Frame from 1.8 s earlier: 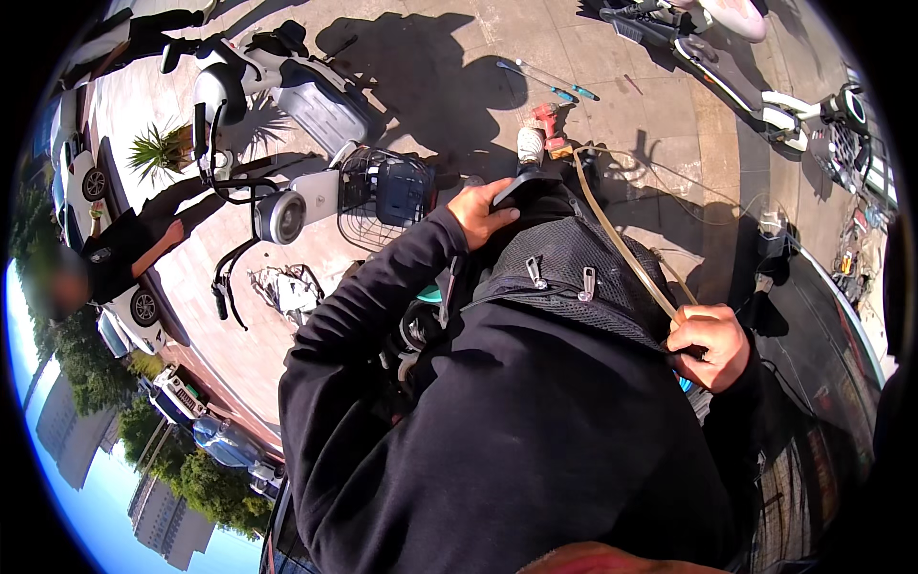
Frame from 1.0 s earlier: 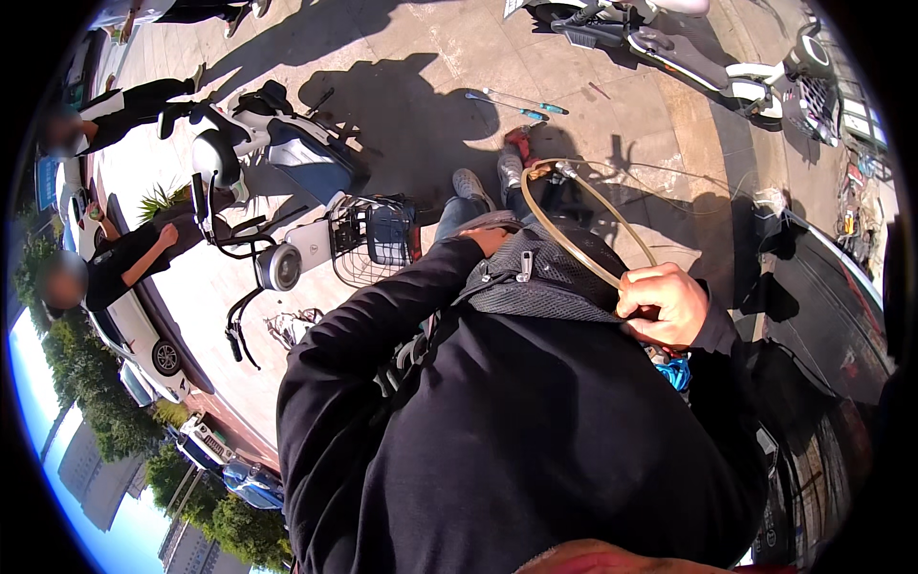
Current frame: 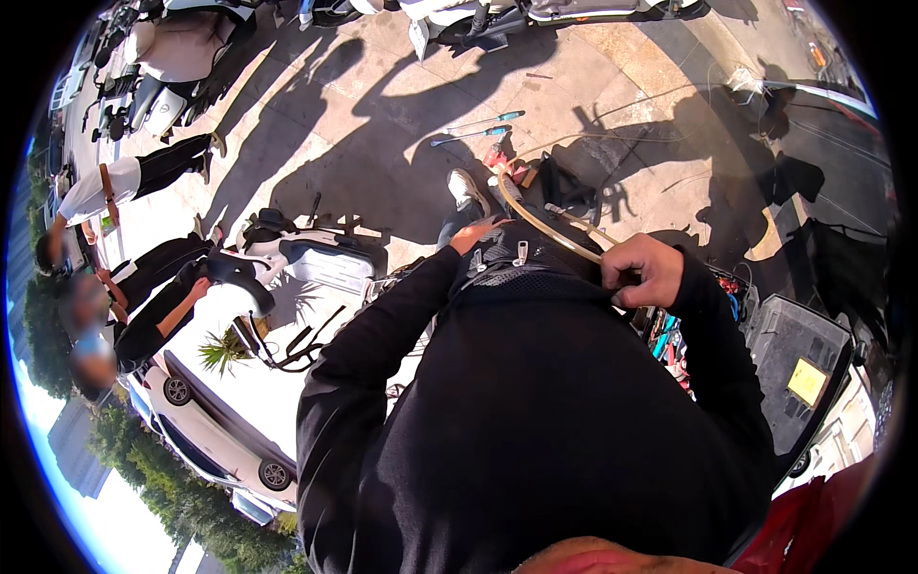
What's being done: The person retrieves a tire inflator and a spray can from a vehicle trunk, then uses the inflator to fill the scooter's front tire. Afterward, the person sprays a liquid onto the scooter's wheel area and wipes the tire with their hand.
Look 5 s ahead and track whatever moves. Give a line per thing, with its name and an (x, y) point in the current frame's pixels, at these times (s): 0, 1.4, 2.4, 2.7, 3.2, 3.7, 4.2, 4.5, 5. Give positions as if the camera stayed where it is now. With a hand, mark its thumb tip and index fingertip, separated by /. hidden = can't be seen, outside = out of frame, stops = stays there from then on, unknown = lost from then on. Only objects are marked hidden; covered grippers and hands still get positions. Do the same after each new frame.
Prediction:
yellowish air hose: (542, 227) (504, 92) (519, 66) (496, 97) (464, 121) (487, 65) (531, 75) (541, 72) (566, 62)
pair of teal-handled screwdrivers: (480, 128) (480, 128) (480, 128) (480, 128) (480, 128) (480, 128) (494, 125) (508, 109) (506, 158)
left hand: (500, 243)/(509, 222) (494, 172)/(504, 156) (437, 176)/(437, 149) (417, 190)/(428, 162) (411, 136)/(420, 126) (490, 46)/(472, 43) (514, 62)/(503, 66) (522, 51)/(515, 59) (536, 60)/(530, 73)
right hand: (620, 304)/(619, 292) (579, 130)/(577, 118) (544, 107)/(538, 100) (490, 128)/(492, 118) (462, 148)/(456, 147) (505, 128)/(519, 125) (471, 122)/(478, 135) (492, 120)/(499, 125) (503, 178)/(510, 177)

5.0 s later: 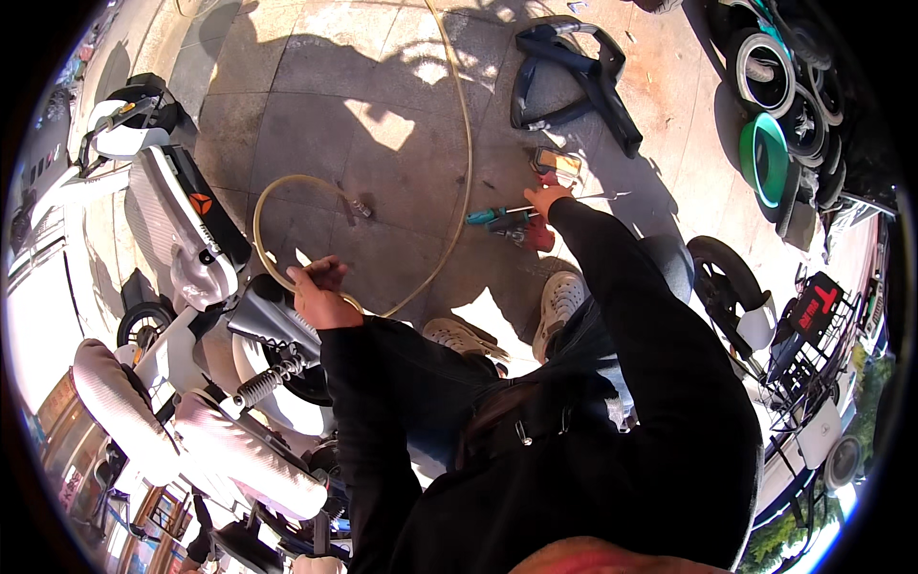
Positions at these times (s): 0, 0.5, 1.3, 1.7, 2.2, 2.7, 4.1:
yellowish air hose: (261, 215) (171, 333) hidden hidden hidden hidden hidden
pair of teal-handled screwdrivers: (505, 217) (323, 225) hidden hidden hidden hidden hidden
red cordless impact wrench: (545, 204) (476, 388) hidden hidden hidden hidden hidden
left hand: (289, 271)/(321, 266) (204, 461)/(294, 325) unknown
right hand: (539, 208)/(532, 195) (531, 452)/(518, 313) unknown

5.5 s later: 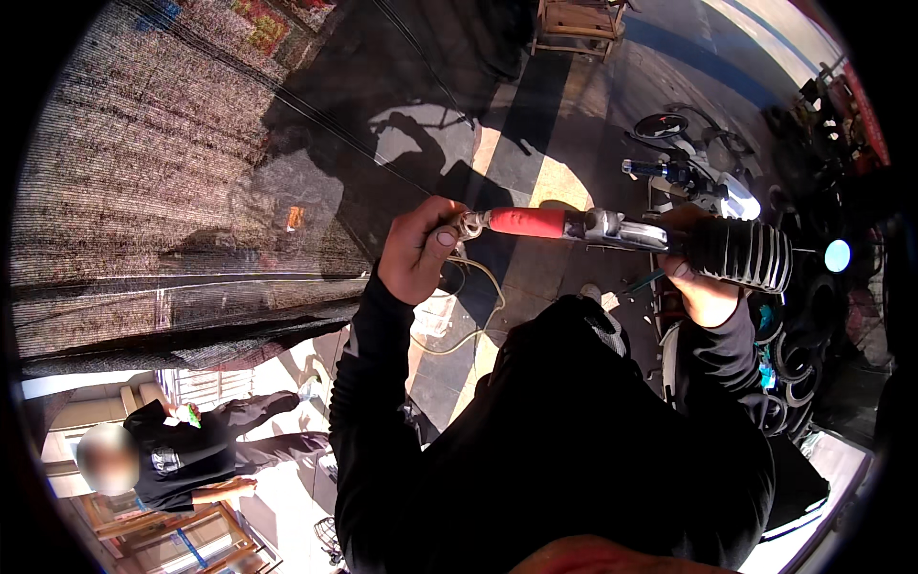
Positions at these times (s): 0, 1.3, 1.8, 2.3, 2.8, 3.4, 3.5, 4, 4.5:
yellowish air hose: (491, 287) (572, 261) (586, 211) (553, 278) (474, 293) hidden hidden hidden hidden
tire inflator with gauge, red grip and blue tube: (631, 232) (729, 178) (675, 224) (596, 227) (529, 282) (575, 425) (581, 449) (597, 544) outside
green spray bottle with black trigger: hidden hidden hidden hidden (649, 342) outside outside outside outside
left hand: (457, 228)/(464, 215) (578, 234)/(570, 226) (592, 244)/(584, 247) (539, 247)/(532, 243) (483, 275)/(475, 264) (557, 396)/(562, 383) (563, 420)/(570, 408) (597, 525)/(607, 519) outside
right hand: (647, 271)/(648, 232) (744, 215)/(746, 165) (690, 230)/(692, 217) (689, 230)/(693, 229) (652, 351)/(664, 351) outside outside outside outside

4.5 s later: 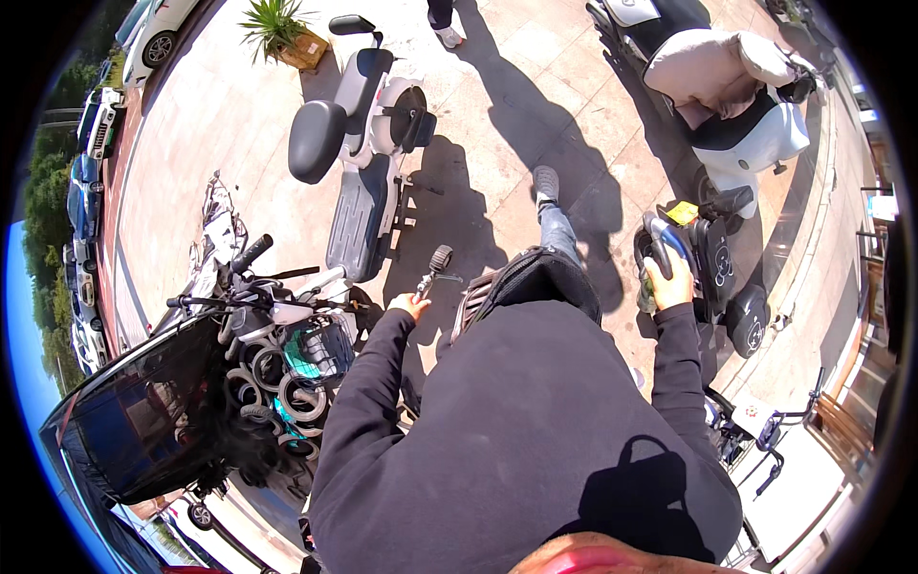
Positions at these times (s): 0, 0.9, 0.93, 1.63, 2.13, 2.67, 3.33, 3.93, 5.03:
yellowish air hose: hidden (438, 190) (447, 179) (439, 58) (445, 55) (463, 61) (452, 72) stops
tire inflator with gauge, red grip and blue tube: (433, 270) (464, 78) (465, 74) (432, 35) (421, 47) (434, 50) (438, 55) (428, 55) (429, 54)
green spray bottle with black trigger: (653, 261) outside outside (352, 72) (345, 78) stops
left hand: (429, 303)/(417, 309) (482, 82)/(483, 96) (480, 74)/(482, 87) (442, 37)/(438, 41) (435, 44)/(433, 46) (446, 45)/(447, 47) (444, 55)/(444, 56) stops
right hand: (647, 263)/(660, 244) outside outside (347, 66)/(340, 68) (342, 72)/(330, 73) (423, 117)/(425, 121) (425, 126)/(432, 126) stops

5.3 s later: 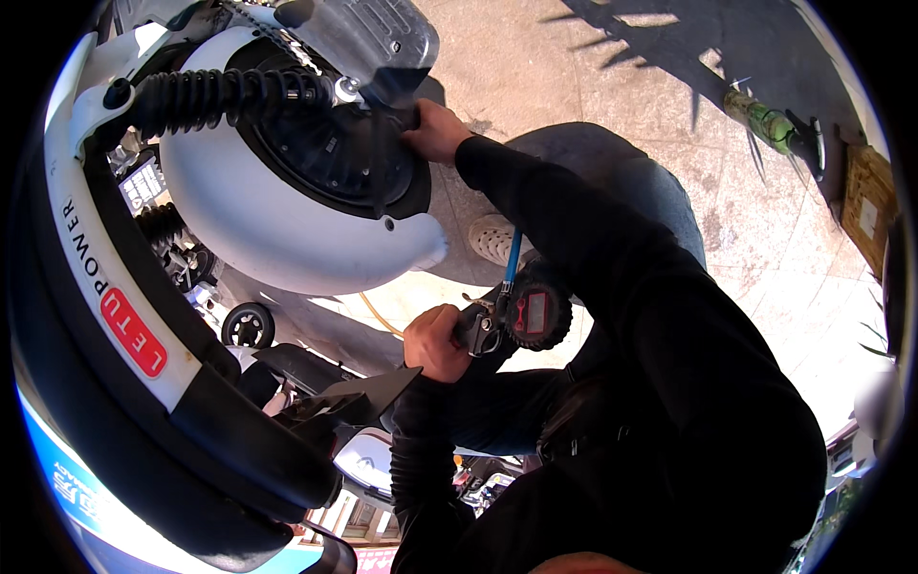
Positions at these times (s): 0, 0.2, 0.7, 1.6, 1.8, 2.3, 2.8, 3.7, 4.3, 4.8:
yellowish air hose: (379, 316) (381, 317) (380, 318) (377, 322) (370, 323) (374, 334) (375, 336) (361, 339) (374, 337) (381, 329)
tire inflator with gauge, red grip and blue tube: (502, 319) (502, 320) (499, 316) (533, 322) (531, 317) (513, 308) (516, 304) (527, 297) (531, 298) (537, 291)
left hand: (468, 332)/(455, 332) (466, 326)/(455, 328) (465, 329)/(452, 328) (485, 343)/(478, 334) (486, 340)/(481, 330) (479, 336)/(473, 328) (480, 335)/(471, 328) (504, 329)/(490, 299) (507, 330)/(495, 310) (511, 326)/(500, 293)
right hand: (405, 131)/(414, 118) (403, 131)/(414, 118) (455, 123)/(460, 112) (505, 77)/(486, 80) (447, 95)/(438, 109) (427, 125)/(414, 121) (418, 137)/(399, 111) (401, 129)/(387, 115) stops

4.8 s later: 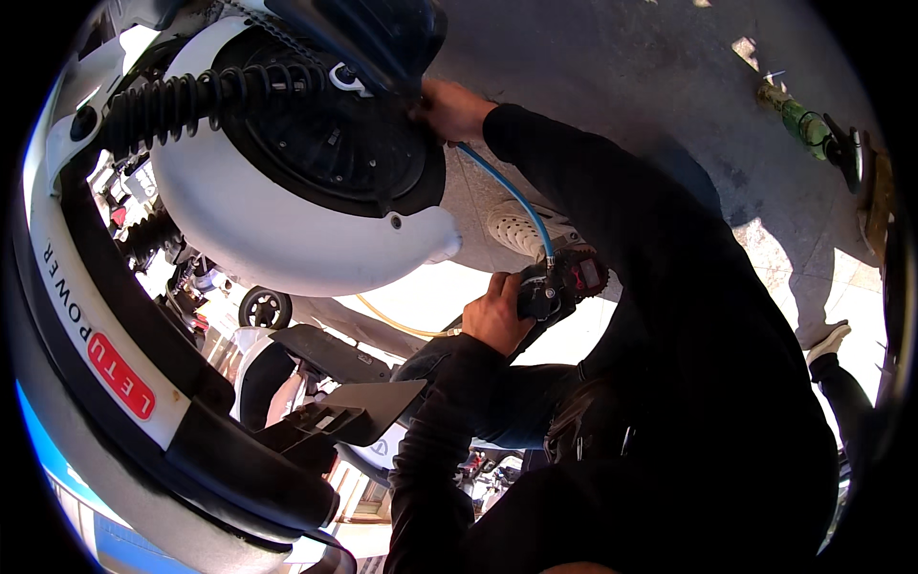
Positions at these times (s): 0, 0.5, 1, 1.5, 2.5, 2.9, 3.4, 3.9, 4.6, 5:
yellowish air hose: (393, 321) (403, 329) (391, 344) (379, 361) (376, 196) (507, 358) (514, 352) (507, 350) (472, 316) (473, 331)
tire inflator with gauge, red grip and blue tube: (554, 286) (552, 288) (569, 298) (568, 336) (589, 356) (631, 429) (661, 402) (645, 410) (634, 437) (612, 431)
left hand: (526, 319)/(516, 285) (526, 319)/(517, 299) (542, 341)/(533, 301) (544, 359)/(530, 323) (418, 59)/(461, 65) (448, 49)/(474, 63) (428, 74)/(466, 91) (441, 56)/(457, 57) (435, 94)/(494, 113) (423, 64)/(427, 62)
right hand: (411, 117)/(399, 101) (413, 122)/(403, 103) (445, 120)/(445, 100) (593, 325)/(580, 266) (573, 361)/(602, 324) (605, 431)/(641, 386) (640, 402)/(666, 369) (648, 422)/(652, 380) (631, 439)/(647, 398) (594, 415)/(619, 373)

